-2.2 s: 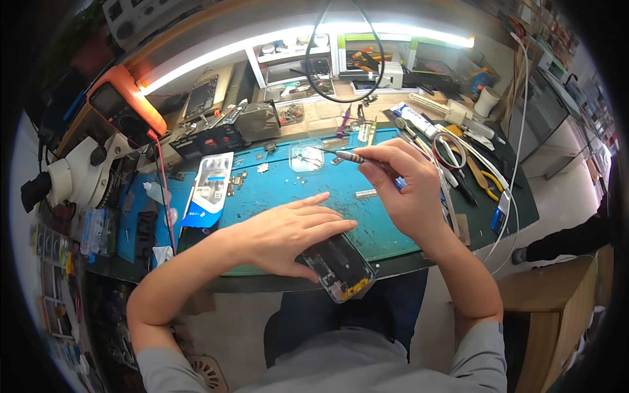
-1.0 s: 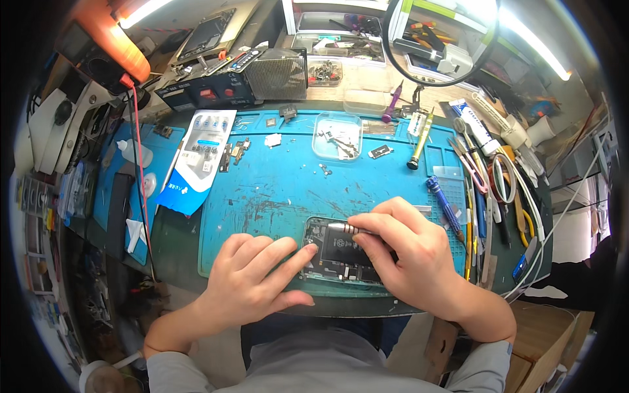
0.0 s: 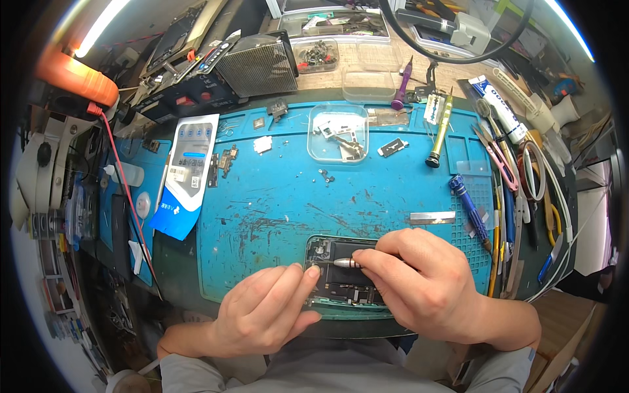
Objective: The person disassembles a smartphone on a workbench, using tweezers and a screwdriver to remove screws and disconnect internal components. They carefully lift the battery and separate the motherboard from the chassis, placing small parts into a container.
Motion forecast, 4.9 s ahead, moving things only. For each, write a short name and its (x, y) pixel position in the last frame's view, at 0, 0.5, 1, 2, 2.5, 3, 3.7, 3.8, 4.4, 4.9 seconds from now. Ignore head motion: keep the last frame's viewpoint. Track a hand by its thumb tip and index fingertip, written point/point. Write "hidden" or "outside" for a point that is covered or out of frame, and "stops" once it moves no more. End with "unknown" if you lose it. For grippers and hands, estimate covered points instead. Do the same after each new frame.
right hand: (378, 275)/(363, 254) (376, 279)/(362, 254) (373, 274)/(357, 253) (361, 273)/(354, 254) (353, 276)/(353, 257) (356, 277)/(356, 261) (353, 271)/(356, 259) (358, 273)/(358, 263) (363, 277)/(353, 259) (355, 268)/(351, 258)

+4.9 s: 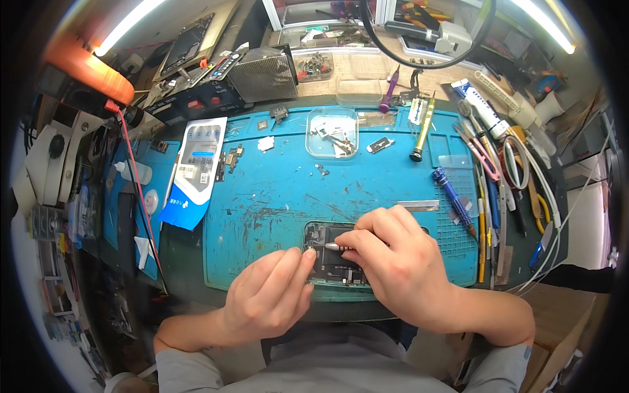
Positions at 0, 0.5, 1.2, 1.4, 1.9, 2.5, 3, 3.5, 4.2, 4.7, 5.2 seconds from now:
silver precision screwdriver: (340, 247) (334, 173) (309, 231) (312, 237) (322, 264) (345, 252) (340, 256) stops
left hand: (300, 282)/(307, 251) (306, 276)/(311, 252) (279, 242)/(272, 223) (278, 247)/(280, 239) (274, 264)/(276, 259) (304, 279)/(295, 245) (316, 293)/(291, 237) (315, 291)/(292, 237) (314, 287)/(290, 236) (313, 287)/(289, 237) (313, 286)/(284, 235)
right hand: (350, 255)/(346, 244) (345, 181)/(337, 170) (327, 236)/(311, 227) (326, 244)/(312, 234) (328, 275)/(318, 260) (356, 254)/(353, 247) (354, 260)/(351, 252) (353, 260)/(348, 251) (359, 266)/(346, 249) (361, 274)/(347, 252) (354, 271)/(343, 248)

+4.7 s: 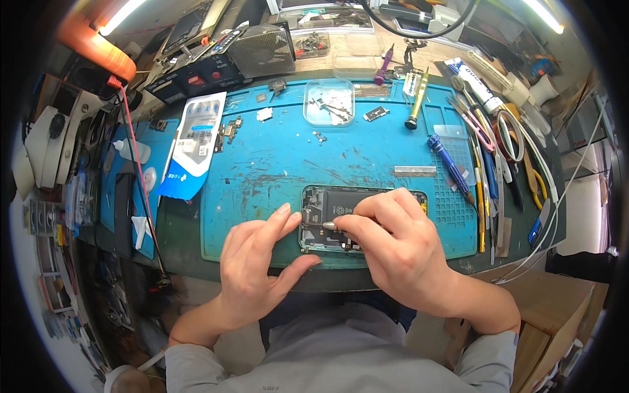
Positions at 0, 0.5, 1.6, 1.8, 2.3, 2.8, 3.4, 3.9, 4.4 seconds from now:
silver precision screwdriver: (336, 226) (339, 226) (331, 228) (324, 225) hidden hidden (402, 206) (382, 198) (493, 184)
left hand: (312, 260)/(288, 203) (312, 258)/(283, 201) (310, 260)/(279, 201) (303, 258)/(272, 200) (286, 243)/(262, 195) (291, 245)/(268, 199) (320, 258)/(307, 219) (316, 257)/(308, 215) (330, 270)/(319, 203)
right hand: (361, 243)/(347, 218) (354, 240)/(343, 213) (356, 243)/(340, 217) (350, 245)/(332, 218) (327, 240)/(328, 223) (325, 239)/(324, 225) (416, 223)/(403, 203) (401, 210)/(387, 193) (497, 194)/(500, 178)

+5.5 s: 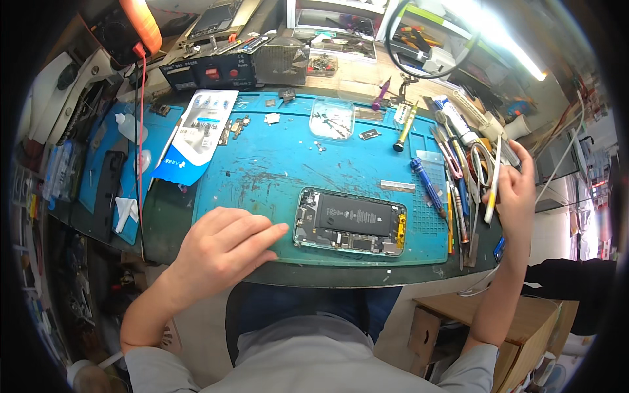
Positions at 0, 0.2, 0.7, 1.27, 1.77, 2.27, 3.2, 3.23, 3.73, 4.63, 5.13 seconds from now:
metal tweezers with yellow patch: (493, 182) (477, 169) (368, 243) (362, 249) (357, 253) (353, 255) (349, 254) (349, 255) (349, 253) (352, 254) (375, 231)
left hand: (273, 254)/(281, 232) (279, 257)/(287, 237) (272, 254)/(284, 233) (270, 249)/(284, 233) (268, 248)/(281, 236) (264, 247)/(279, 236) (252, 241)/(284, 231) (252, 240)/(284, 231) (247, 238)/(275, 230) (255, 240)/(282, 231) (257, 230)/(285, 212)
right hand: (503, 165)/(506, 144) (460, 179)/(446, 147) (329, 248)/(325, 228) (321, 243)/(323, 230) (321, 249)/(317, 231) (321, 247)/(316, 232) (318, 244)/(324, 234) (318, 245)/(324, 235) (318, 244)/(323, 233) (320, 247)/(315, 231) (328, 227)/(327, 208)

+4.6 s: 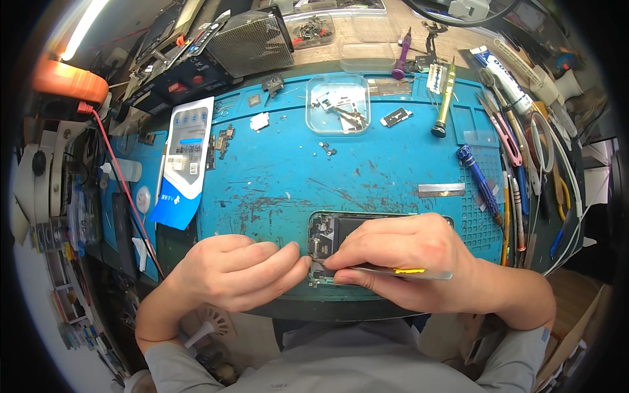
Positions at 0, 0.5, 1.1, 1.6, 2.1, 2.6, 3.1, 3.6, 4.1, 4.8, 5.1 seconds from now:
metal tweezers with yellow patch: (388, 270) (410, 249) (404, 252) (407, 253) (405, 255) (405, 254) (401, 258) (400, 259) (400, 251) (389, 249) (386, 249)
left hand: (275, 266)/(301, 257) (274, 256)/(299, 238) (281, 257)/(305, 232) (282, 257)/(308, 235) (283, 258)/(306, 236) (279, 254)/(305, 235) (279, 253)/(304, 234) (280, 251)/(303, 233) (271, 248)/(298, 222) (261, 233)/(292, 218) (259, 233)/(293, 217)
right hand: (344, 281)/(336, 264) (349, 264)/(346, 241) (348, 260)/(344, 236) (350, 262)/(343, 237) (348, 264)/(342, 235) (348, 260)/(343, 234) (345, 263)/(343, 239) (344, 262)/(342, 239) (344, 255)/(338, 234) (340, 251)/(339, 234) (341, 250)/(338, 233)

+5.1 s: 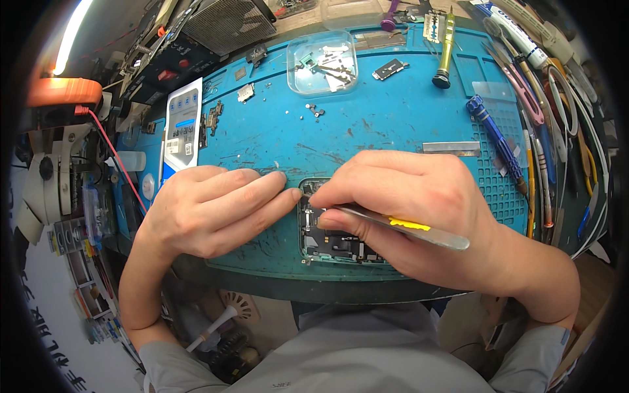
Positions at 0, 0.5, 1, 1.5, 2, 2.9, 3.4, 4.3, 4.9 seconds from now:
metal tweezers with yellow patch: (389, 221) (389, 220) (406, 182) (401, 183) (397, 179) (392, 177) (399, 188) (384, 170) (373, 127)
right hand: (337, 223)/(332, 203) (337, 222)/(331, 204) (341, 201)/(340, 185) (336, 197)/(333, 186) (332, 189)/(333, 183) (329, 191)/(333, 182) (331, 196)/(328, 189) (320, 191)/(324, 181) (320, 172)/(327, 169)

